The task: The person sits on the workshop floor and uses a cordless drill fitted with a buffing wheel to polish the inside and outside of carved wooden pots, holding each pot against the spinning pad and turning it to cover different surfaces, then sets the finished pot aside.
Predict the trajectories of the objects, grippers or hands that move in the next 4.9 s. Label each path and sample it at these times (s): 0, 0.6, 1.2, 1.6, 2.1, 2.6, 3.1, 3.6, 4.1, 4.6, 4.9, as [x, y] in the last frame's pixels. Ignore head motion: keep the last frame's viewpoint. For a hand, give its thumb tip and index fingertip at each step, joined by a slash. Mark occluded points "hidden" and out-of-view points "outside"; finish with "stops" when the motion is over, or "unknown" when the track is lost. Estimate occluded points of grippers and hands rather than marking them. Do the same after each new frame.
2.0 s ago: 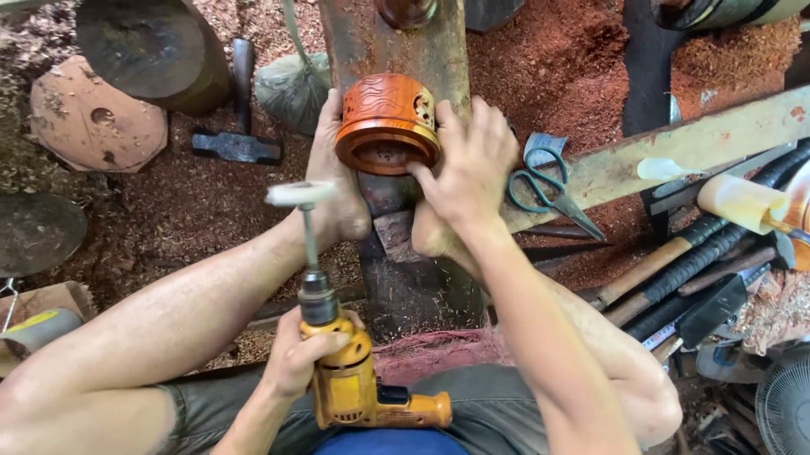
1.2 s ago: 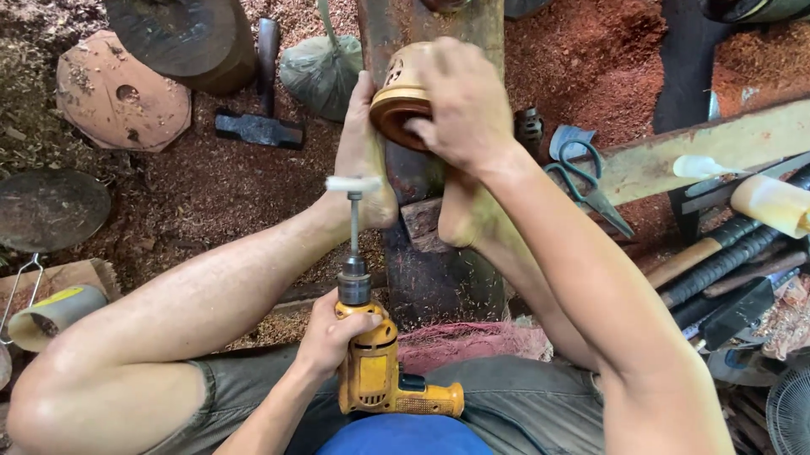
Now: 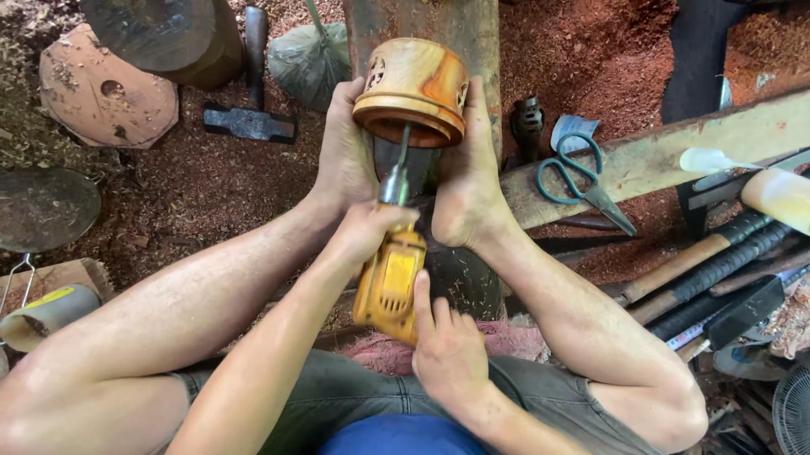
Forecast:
yellow drill with buffing wheel: [397, 255] [396, 254] [390, 251] [392, 251] [390, 242] [395, 252] [389, 254] [389, 253] [395, 236] [391, 248] [388, 248]
left hand: [412, 213]/[408, 218] [408, 212]/[401, 216] [401, 209]/[395, 213] [397, 213]/[394, 212] [403, 204]/[400, 212] [404, 209]/[397, 212] [401, 213]/[393, 221] [401, 212]/[396, 216] [407, 197]/[400, 201] [403, 211]/[397, 215] [398, 210]/[391, 213]
right hand: [425, 340]/[425, 274] [432, 338]/[426, 272] [426, 338]/[419, 269] [431, 329]/[419, 265] [421, 322]/[419, 259] [430, 334]/[421, 265] [427, 347]/[420, 271] [423, 347]/[420, 270] [421, 323]/[420, 255] [419, 340]/[419, 264] [411, 343]/[417, 263]

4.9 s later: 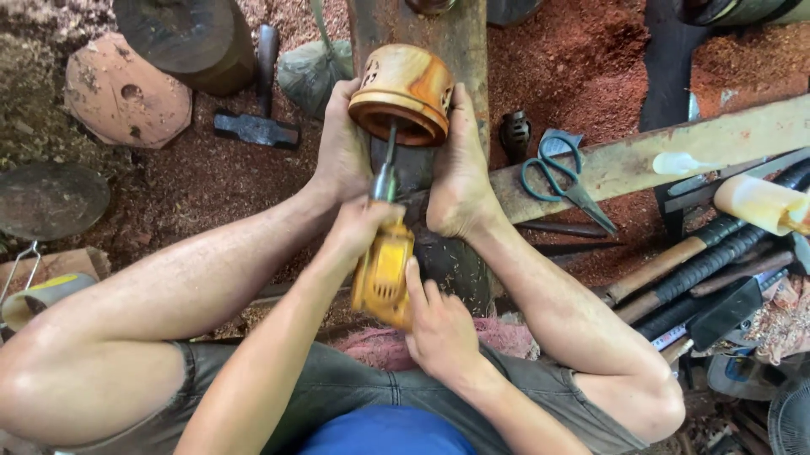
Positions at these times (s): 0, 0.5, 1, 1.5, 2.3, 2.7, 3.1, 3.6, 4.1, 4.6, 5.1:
yellow drill with buffing wheel: [387, 245] [339, 328] [340, 319] [340, 314] [342, 315] [340, 316] [344, 311] [387, 288] [405, 299] [390, 301] [381, 290]
carved wooden pot: [404, 94] [413, 78] [415, 141] [430, 214] [430, 243] [417, 254] [428, 225] [416, 209] [452, 222] [459, 227] [443, 240]
left hand: [398, 210]/[391, 214] [331, 300]/[333, 289] [335, 297]/[338, 287] [339, 293]/[339, 284] [344, 294]/[338, 287] [342, 297]/[337, 287] [352, 295]/[354, 249] [403, 301]/[419, 235] [413, 311]/[426, 249] [399, 293]/[408, 248] [388, 267]/[388, 252]
right hand: [406, 338]/[415, 260] [454, 101]/[409, 95] [409, 205]/[417, 174] [447, 302]/[446, 280] [472, 323]/[460, 293] [463, 346]/[469, 256] [453, 313]/[487, 233] [443, 279]/[478, 223] [522, 227]/[489, 210] [465, 314]/[462, 269] [432, 334]/[434, 310]

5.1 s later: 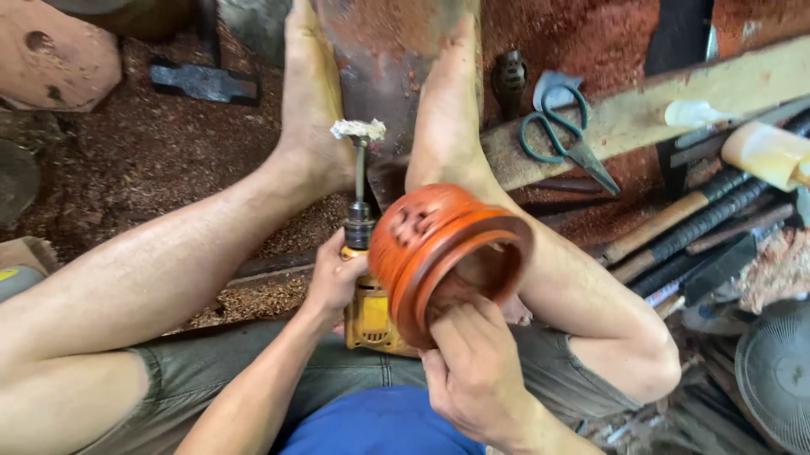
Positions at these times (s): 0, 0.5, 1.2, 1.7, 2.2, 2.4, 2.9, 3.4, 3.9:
yellow drill with buffing wheel: [368, 291] [358, 248] stops
carved wooden pot: [449, 263] [402, 283] [371, 346] [357, 349] [346, 343] [397, 319] [378, 326] [385, 324] [391, 194]
left hand: [374, 262]/[374, 243] [325, 231]/[337, 219] [294, 336]/[381, 274] [277, 325]/[380, 282] [292, 289]/[404, 269] [343, 313]/[366, 340] [305, 357]/[370, 265] [314, 352]/[373, 259] [328, 318]/[304, 255]
right hand: [427, 345]/[430, 321] [433, 369]/[395, 322] [441, 320]/[444, 223] [369, 306]/[380, 244] [421, 364]/[408, 289] [441, 340]/[438, 282] [502, 332]/[517, 291] [417, 391]/[431, 372] [484, 161]/[438, 137]

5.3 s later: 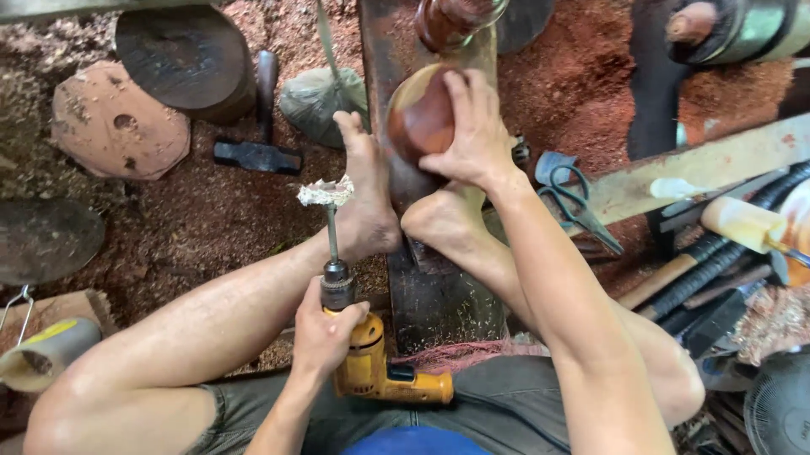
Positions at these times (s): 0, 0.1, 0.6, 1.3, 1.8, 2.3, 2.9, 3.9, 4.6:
yellow drill with buffing wheel: [359, 348] [362, 347] [439, 289] [445, 281] [433, 303] [428, 303] [414, 302] [427, 308] [418, 279]
left hand: [363, 304]/[345, 296] [366, 306]/[349, 300] [468, 238]/[458, 238] [454, 250]/[448, 232] [440, 268]/[438, 243] [437, 270]/[432, 243] [421, 272]/[421, 235] [431, 276]/[426, 245] [420, 247]/[415, 218]
right hand: [426, 158]/[461, 68] [430, 179]/[439, 86] [446, 383]/[477, 305] [472, 377]/[490, 290] [468, 387]/[475, 302] [463, 391]/[471, 311] [451, 392]/[456, 309] [458, 389]/[469, 308] [459, 359]/[460, 279]

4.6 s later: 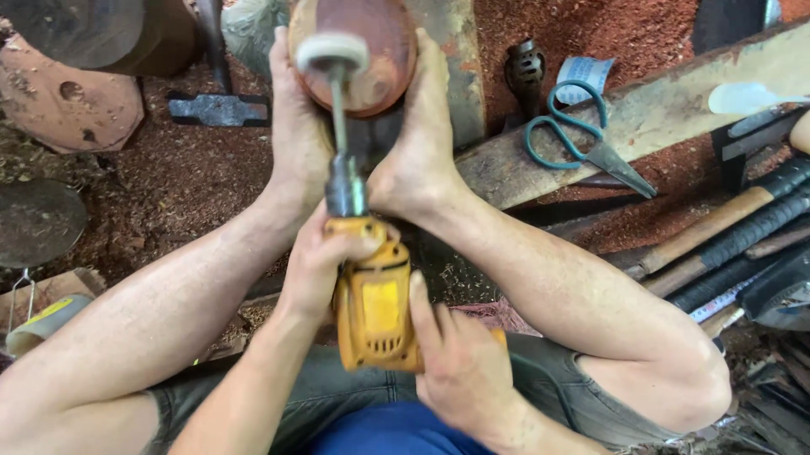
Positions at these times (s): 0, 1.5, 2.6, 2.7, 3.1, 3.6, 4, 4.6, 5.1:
yellow drill with buffing wheel: [375, 276] [398, 298] [382, 305] [381, 312] [384, 224] [349, 257] [381, 247] [391, 218] [379, 246]
left hand: [369, 242]/[369, 202] [394, 267]/[394, 223] [377, 273]/[374, 253] [378, 281]/[373, 255] [391, 190]/[382, 169] [352, 217]/[350, 186] [383, 207]/[378, 182] [378, 186]/[377, 161] [370, 208]/[369, 169]
right hand: [433, 358]/[427, 271] [451, 381]/[449, 299] [388, 81]/[390, 45] [338, 126]/[370, 46] [370, 107]/[393, 57] [356, 94]/[376, 42] [344, 134]/[384, 69] [445, 315]/[437, 218] [432, 333]/[415, 246]

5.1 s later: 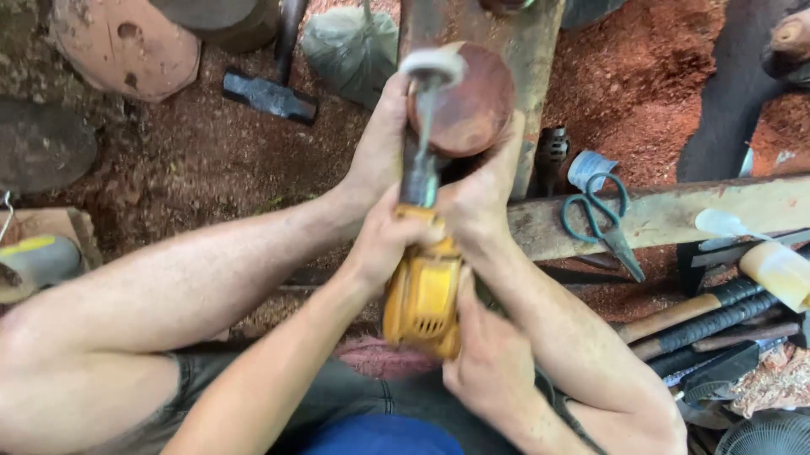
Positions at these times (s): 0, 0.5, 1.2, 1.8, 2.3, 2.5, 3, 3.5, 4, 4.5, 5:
yellow drill with buffing wheel: [428, 259] [431, 234] [366, 304] [341, 314] [343, 316] [352, 310] [396, 319] [381, 306] [422, 334] [368, 295] [390, 300]
carved wooden pot: [462, 99] [462, 99] [462, 99] [439, 109] [428, 122] [435, 112] stops
left hand: [433, 223]/[431, 187] [442, 205]/[435, 168] [363, 275]/[372, 233] [340, 294]/[344, 239] [349, 293]/[351, 245] [352, 283]/[356, 232] [402, 289]/[399, 254] [386, 280]/[384, 248] [436, 307]/[431, 262] [374, 264]/[371, 233] [406, 274]/[400, 236]
right hand: [457, 349]/[461, 266] [457, 322]/[471, 248] [426, 296]/[459, 180] [405, 164]/[481, 103] [452, 184]/[475, 138] [375, 397]/[422, 300] [419, 404]/[435, 337] [418, 382]/[421, 315] [432, 407]/[458, 348] [406, 371]/[407, 307] [413, 373]/[429, 311]

